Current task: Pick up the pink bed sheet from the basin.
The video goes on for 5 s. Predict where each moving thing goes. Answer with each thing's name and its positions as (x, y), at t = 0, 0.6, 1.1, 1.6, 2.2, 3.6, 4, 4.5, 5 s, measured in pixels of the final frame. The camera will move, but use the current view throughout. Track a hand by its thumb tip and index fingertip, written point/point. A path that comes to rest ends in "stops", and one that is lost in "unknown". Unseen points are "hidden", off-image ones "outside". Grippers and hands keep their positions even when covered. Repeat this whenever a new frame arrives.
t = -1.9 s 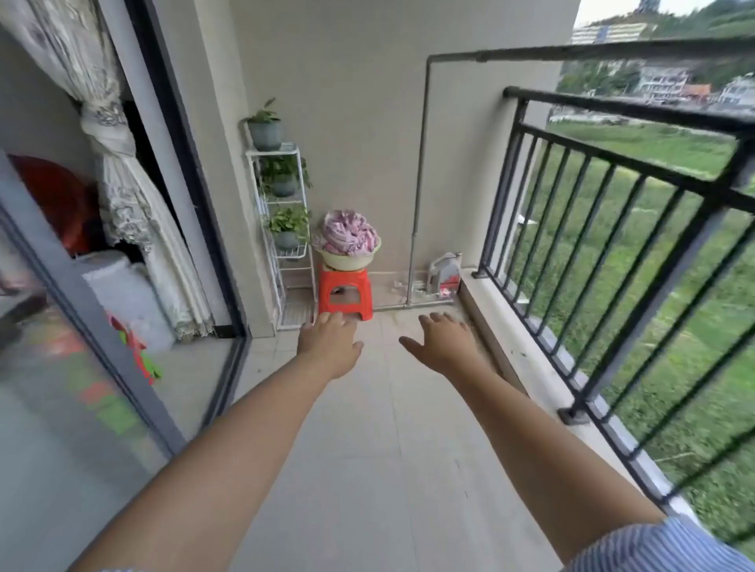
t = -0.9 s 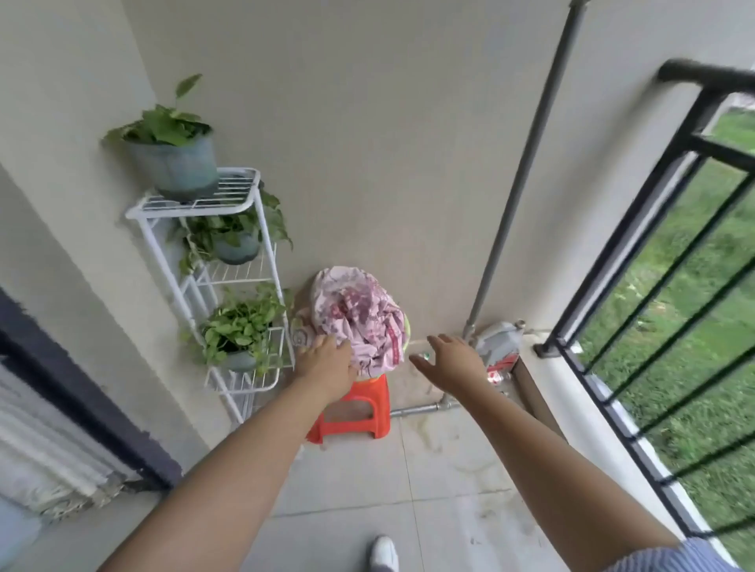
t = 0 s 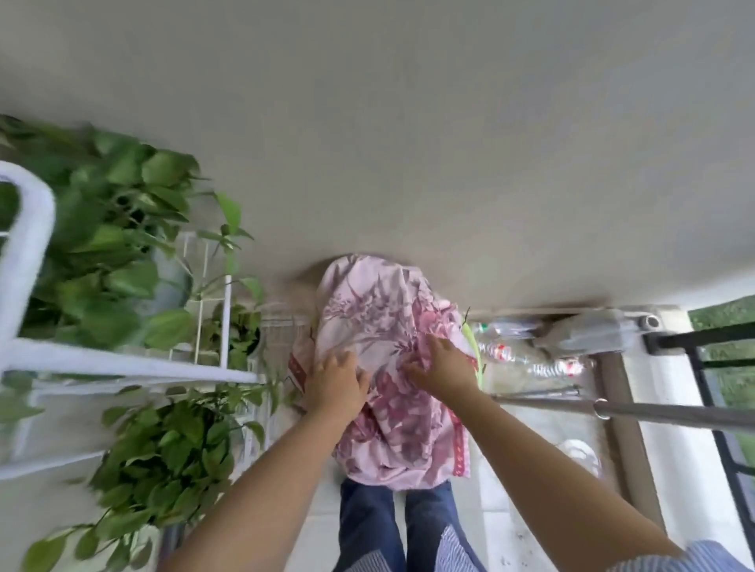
pink floral bed sheet: (387, 366) (403, 392) (396, 400) (399, 428) (389, 417) (390, 387) (399, 382) (385, 382) (377, 378)
left hand: (364, 367)/(351, 349) (401, 353)/(410, 338) (377, 375)/(386, 368) (400, 344)/(351, 324) (366, 329)/(365, 321) (352, 396)/(352, 401) (390, 392)/(388, 388) (413, 432)/(389, 395) (343, 429)/(322, 410)
right hand: (405, 364)/(428, 334) (483, 436)/(478, 442) (423, 334)/(438, 330) (435, 399)/(450, 403) (460, 351)/(469, 359) (457, 408)/(457, 412) (474, 418)/(485, 416) (451, 405)/(460, 422) (430, 446)/(416, 412)

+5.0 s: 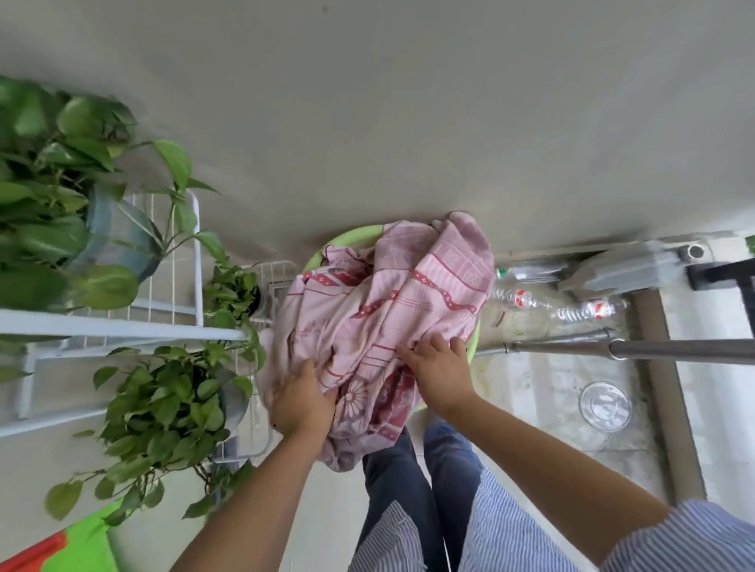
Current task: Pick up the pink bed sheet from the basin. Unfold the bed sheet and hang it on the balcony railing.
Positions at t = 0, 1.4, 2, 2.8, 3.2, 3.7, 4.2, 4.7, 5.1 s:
pink floral bed sheet: (375, 330) hidden hidden hidden hidden hidden outside hidden hidden

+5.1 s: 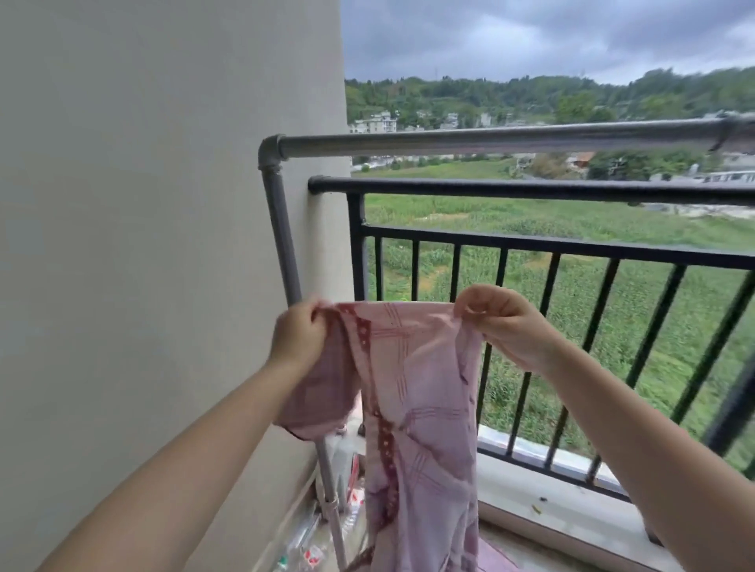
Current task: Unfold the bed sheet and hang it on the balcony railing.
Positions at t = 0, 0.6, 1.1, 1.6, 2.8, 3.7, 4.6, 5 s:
pink floral bed sheet: (407, 425) (291, 439) (257, 435) (381, 395) (373, 413) (367, 126) (375, 240) (372, 253)
left hand: (322, 304)/(330, 309) (228, 293)/(243, 284) (177, 318)/(190, 323) (356, 302)/(368, 301) (309, 357)/(293, 315) outside (378, 154)/(378, 138) (407, 161)/(403, 146)
right hand: (453, 319)/(449, 318) (313, 380)/(304, 387) (300, 346)/(291, 352) (378, 248)/(361, 248) (432, 309)/(421, 324) outside (426, 83)/(447, 98) (491, 265)/(492, 289)

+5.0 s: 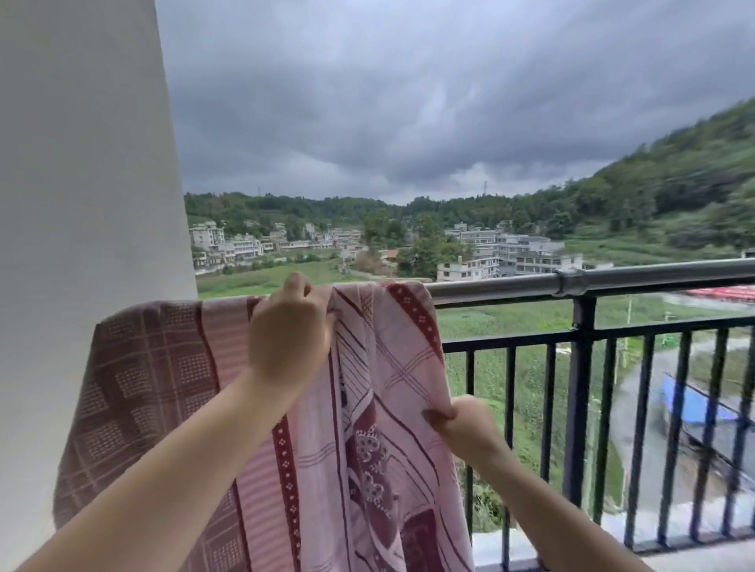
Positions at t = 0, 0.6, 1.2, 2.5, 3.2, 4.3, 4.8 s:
pink floral bed sheet: (295, 436) (422, 322) (471, 407) (605, 377) (656, 389) (674, 359) (701, 366)
left hand: (327, 324)/(317, 308) (355, 224)/(342, 225) (505, 312)/(492, 286) (615, 290)/(576, 286) (647, 283)/(610, 262) (745, 267)/(721, 260) outside/(741, 244)
right hand: (424, 412)/(432, 438) (487, 183)/(489, 142) (583, 311)/(586, 299) (681, 266)/(668, 269) outside outside outside

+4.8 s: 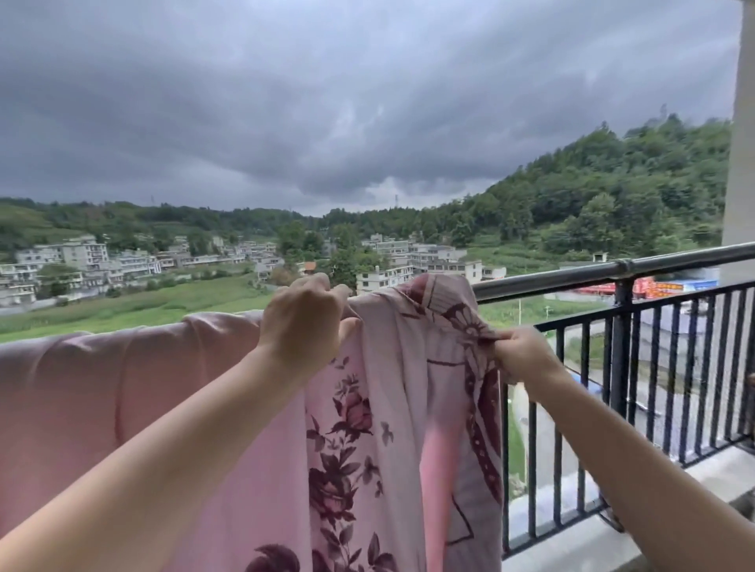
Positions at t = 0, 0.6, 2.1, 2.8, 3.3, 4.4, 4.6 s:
pink floral bed sheet: (295, 442) (437, 326) (539, 308) (594, 339) (624, 336) (679, 312) (680, 315)
left hand: (366, 308)/(347, 278) (417, 205)/(400, 206) (514, 211)/(499, 210) (601, 280)/(596, 273) (586, 295)/(596, 289) (684, 258)/(667, 258) (688, 257)/(677, 261)
right hand: (480, 350)/(480, 366) (485, 190)/(492, 145) (587, 195)/(594, 154) (674, 290)/(654, 267) (693, 247)/(732, 255) (716, 269)/(698, 254) (690, 280)/(697, 255)

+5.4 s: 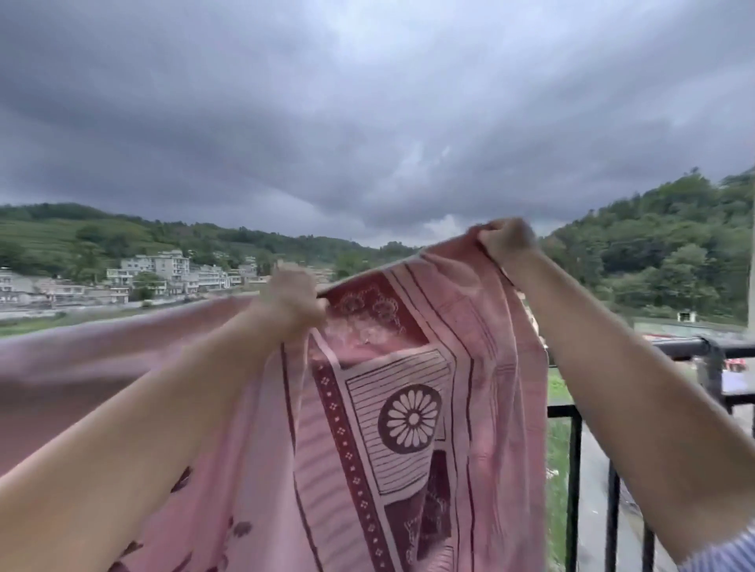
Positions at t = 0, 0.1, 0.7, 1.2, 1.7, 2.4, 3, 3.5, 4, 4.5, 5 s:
pink floral bed sheet: (307, 425) (316, 452) (372, 471) (426, 432) (552, 467) (595, 467) (678, 464) (693, 479) (554, 488) (660, 437) outside
left hand: (326, 297)/(317, 297) (373, 325)/(362, 320) (452, 337)/(453, 341) (489, 269)/(483, 246) (580, 331)/(564, 345) (562, 331)/(565, 335) (673, 377)/(626, 360) (633, 312)/(635, 333) (531, 322)/(519, 311) (651, 273)/(640, 274) (697, 331)/(677, 322)
right hand: (483, 235)/(479, 237) (454, 293)/(454, 297) (525, 363)/(536, 366) (602, 256)/(591, 262) (621, 348)/(607, 355) (652, 305)/(641, 312) (633, 316)/(626, 310) (591, 266)/(577, 266) (506, 312)/(490, 288) (616, 277)/(601, 282) (654, 345)/(654, 352)

